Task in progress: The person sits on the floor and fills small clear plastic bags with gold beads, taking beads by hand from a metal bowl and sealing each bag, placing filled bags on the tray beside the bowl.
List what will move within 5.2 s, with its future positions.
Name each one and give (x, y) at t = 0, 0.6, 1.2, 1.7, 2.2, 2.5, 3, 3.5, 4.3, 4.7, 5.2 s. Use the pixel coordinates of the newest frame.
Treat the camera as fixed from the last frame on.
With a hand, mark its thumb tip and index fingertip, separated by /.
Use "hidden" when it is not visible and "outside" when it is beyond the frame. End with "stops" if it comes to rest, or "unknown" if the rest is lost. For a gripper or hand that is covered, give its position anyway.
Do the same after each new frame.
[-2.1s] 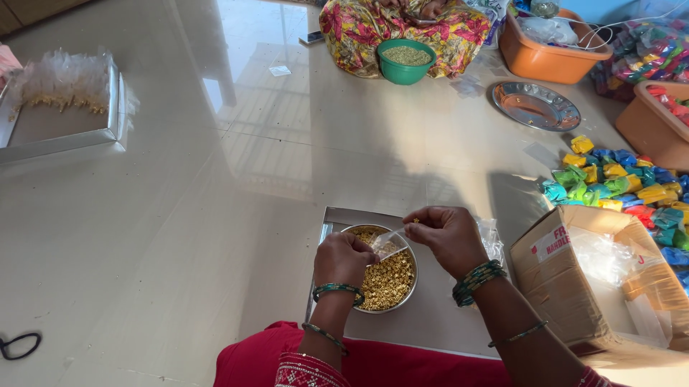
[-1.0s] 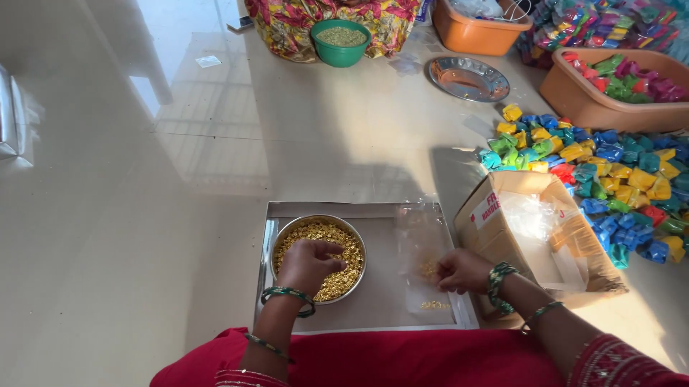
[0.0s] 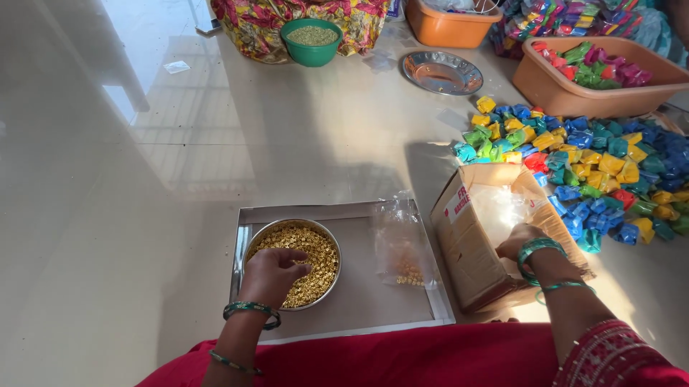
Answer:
small clear plastic bag: hidden (382, 224) (339, 260) (321, 254) (279, 243) (275, 242) (279, 246) (269, 247) (400, 286) (401, 271) (401, 271)
left hand: (308, 268)/(303, 258) (347, 251)/(351, 248) (339, 253)/(336, 253) (331, 250)/(331, 245) (290, 246)/(286, 245) (286, 249)/(281, 250) (291, 253)/(286, 253) (286, 248)/(283, 247) (329, 282)/(318, 264) (325, 283)/(315, 264) (320, 285)/(311, 267)
right hand: (493, 252)/(516, 247) (434, 208)/(419, 207) (373, 252)/(367, 247) (368, 245)/(358, 246) (307, 278)/(313, 270) (315, 273)/(314, 272) (308, 226)/(308, 222) (327, 252)/(326, 247) (422, 278)/(424, 274) (428, 258)/(423, 258) (495, 226)/(509, 231)

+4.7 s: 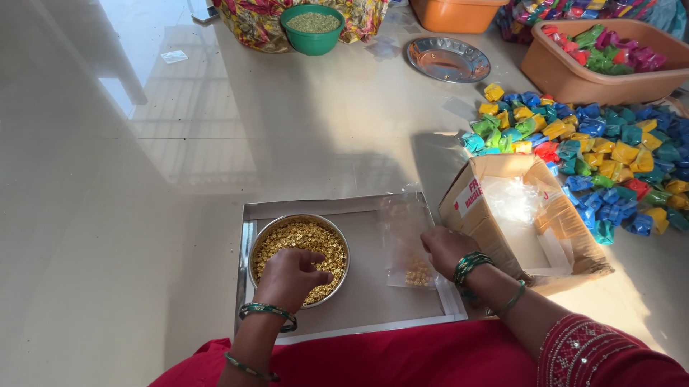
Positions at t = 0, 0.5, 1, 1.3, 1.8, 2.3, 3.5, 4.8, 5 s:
small clear plastic bag: hidden hidden hidden (538, 211) (407, 229) (351, 259) (317, 238) (310, 234) (321, 239)
left hand: (331, 277)/(321, 258) (327, 280)/(316, 261) (329, 278)/(319, 261) (326, 280)/(317, 261) (352, 259)/(347, 238) (340, 249)/(339, 247) (305, 233)/(308, 228) (306, 238)/(300, 240) (311, 239)/(305, 242)
right hand: (437, 251)/(432, 250) (508, 218)/(522, 223) (522, 243)/(536, 231) (538, 239)/(549, 234) (454, 217)/(440, 217) (369, 262)/(361, 254) (364, 250)/(355, 252) (353, 245)/(348, 240) (353, 243)/(348, 241)

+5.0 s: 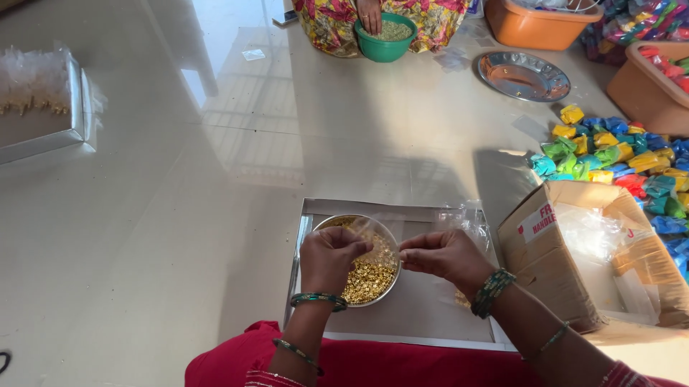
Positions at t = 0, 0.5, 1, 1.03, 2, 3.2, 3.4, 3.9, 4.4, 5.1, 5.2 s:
small clear plastic bag: (376, 243) (381, 247) (407, 267) (407, 267) (429, 310) (412, 269) (411, 271) (401, 258) (460, 277) (470, 290) (470, 290)
left hand: (367, 241)/(360, 244) (371, 246)/(362, 241) (388, 263)/(384, 259) (390, 266)/(385, 261) (405, 300)/(407, 296) (404, 265)/(409, 257) (399, 264)/(404, 254) (399, 252)/(402, 242) (374, 234)/(367, 222) (359, 241)/(357, 235) (364, 237)/(363, 231)
right hand: (407, 251)/(400, 249) (420, 222)/(413, 217) (408, 247)/(398, 242) (409, 249)/(399, 243) (422, 269)/(411, 260) (405, 244)/(395, 235) (402, 250)/(392, 241) (421, 238)/(415, 222) (470, 283)/(472, 284) (520, 274)/(516, 260) (562, 272)/(559, 263)

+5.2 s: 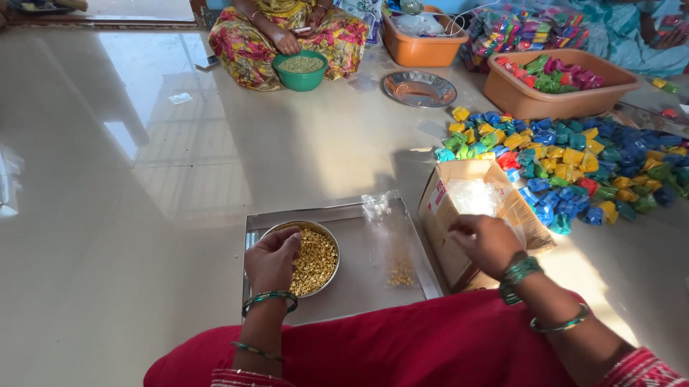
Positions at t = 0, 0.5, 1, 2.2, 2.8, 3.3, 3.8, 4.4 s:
small clear plastic bag: hidden hidden hidden (332, 250) (322, 244) (291, 236) (301, 240) (309, 254)
left hand: (299, 234)/(298, 231) (266, 253)/(268, 245) (251, 254)/(255, 248) (326, 245)/(325, 244) (312, 240)/(314, 236) (284, 240)/(279, 245) (290, 250)/(282, 255) (304, 262)/(293, 265)
right hand: (455, 234)/(453, 228) (518, 228)/(517, 225) (490, 228)/(498, 224) (348, 235)/(340, 229) (345, 227)/(338, 228) (310, 274)/(309, 267) (327, 255)/(324, 252) (322, 241)/(318, 234)

